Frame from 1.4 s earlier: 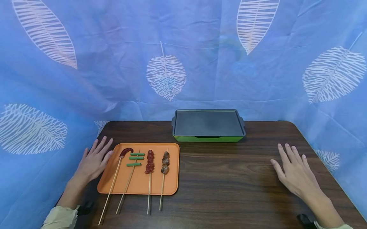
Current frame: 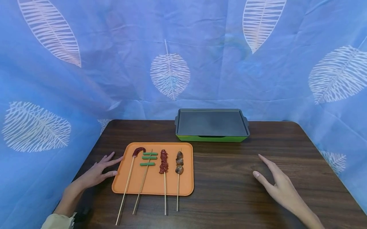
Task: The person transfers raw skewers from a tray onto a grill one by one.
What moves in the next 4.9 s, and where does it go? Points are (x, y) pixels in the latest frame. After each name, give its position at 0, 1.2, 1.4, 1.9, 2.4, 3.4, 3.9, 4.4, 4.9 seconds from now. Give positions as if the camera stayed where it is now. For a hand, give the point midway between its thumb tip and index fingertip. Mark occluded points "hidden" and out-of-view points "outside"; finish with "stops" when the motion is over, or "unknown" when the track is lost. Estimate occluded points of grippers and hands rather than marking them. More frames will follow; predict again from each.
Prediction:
orange plastic tray: (154, 169) (191, 169) (195, 168) (201, 168) (208, 168) (213, 168) stops
brown meat skewer: (179, 172) (216, 173) (219, 173) (225, 172) (232, 172) (234, 164) (218, 147) (204, 135) (196, 123)
red meat skewer: (165, 170) (201, 171) (204, 170) (210, 170) (217, 170) (222, 172) stops
green bean skewer: (148, 165) (182, 165) (185, 165) (191, 164) (198, 164) (202, 164) stops
curved dark red sausage skewer: (134, 157) (167, 156) (170, 155) (175, 155) (181, 156) (186, 155) stops
left hand: (125, 165) (159, 164) (162, 163) (168, 164) (174, 164) (180, 164) stops
right hand: (261, 163) (249, 177) (247, 180) (244, 193) (242, 194) (242, 189) (227, 171) (212, 155) (200, 140)

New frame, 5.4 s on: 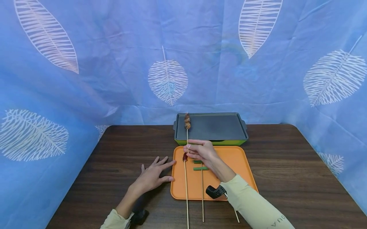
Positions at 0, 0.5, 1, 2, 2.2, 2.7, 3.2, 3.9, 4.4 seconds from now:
red meat skewer: (237, 216) (237, 216) (237, 216) (237, 216) (237, 216) (221, 175) (222, 175) (221, 157) (212, 141)
right hand: (192, 143) (192, 145) (210, 155) (246, 199) (241, 200) (233, 198) (236, 199) (232, 183) (219, 164)

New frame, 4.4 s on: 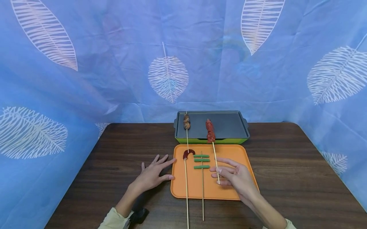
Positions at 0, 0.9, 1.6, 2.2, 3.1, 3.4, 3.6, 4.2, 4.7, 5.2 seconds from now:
red meat skewer: (212, 140) (202, 127) stops
green bean skewer: (202, 168) (202, 168) (202, 168) (202, 168) (203, 168) (203, 167) (204, 166) (216, 161) (224, 145) (222, 128)
right hand: (220, 163) (208, 143) (209, 142) (216, 169) (211, 187) (211, 185) (212, 186) (222, 184) (230, 169) (228, 152)

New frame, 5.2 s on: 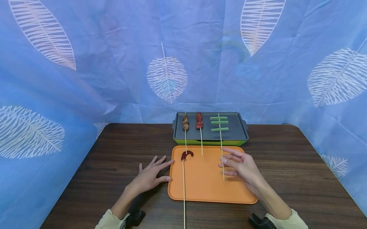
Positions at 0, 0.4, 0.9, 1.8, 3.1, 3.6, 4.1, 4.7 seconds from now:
green bean skewer: (220, 130) (219, 124) (216, 123) stops
right hand: (226, 153) (225, 145) (224, 141) (229, 151) (195, 188) (189, 189) (190, 192) (195, 195)

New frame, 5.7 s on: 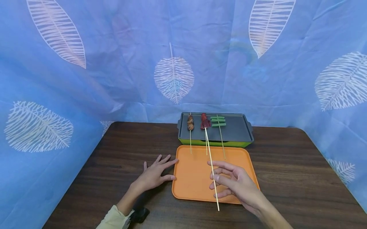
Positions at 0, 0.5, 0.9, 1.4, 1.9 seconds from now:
curved dark red sausage skewer: (206, 128) (215, 112) (229, 107) (234, 113) (234, 122)
right hand: (214, 169) (224, 150) (238, 143) (243, 145) (244, 147)

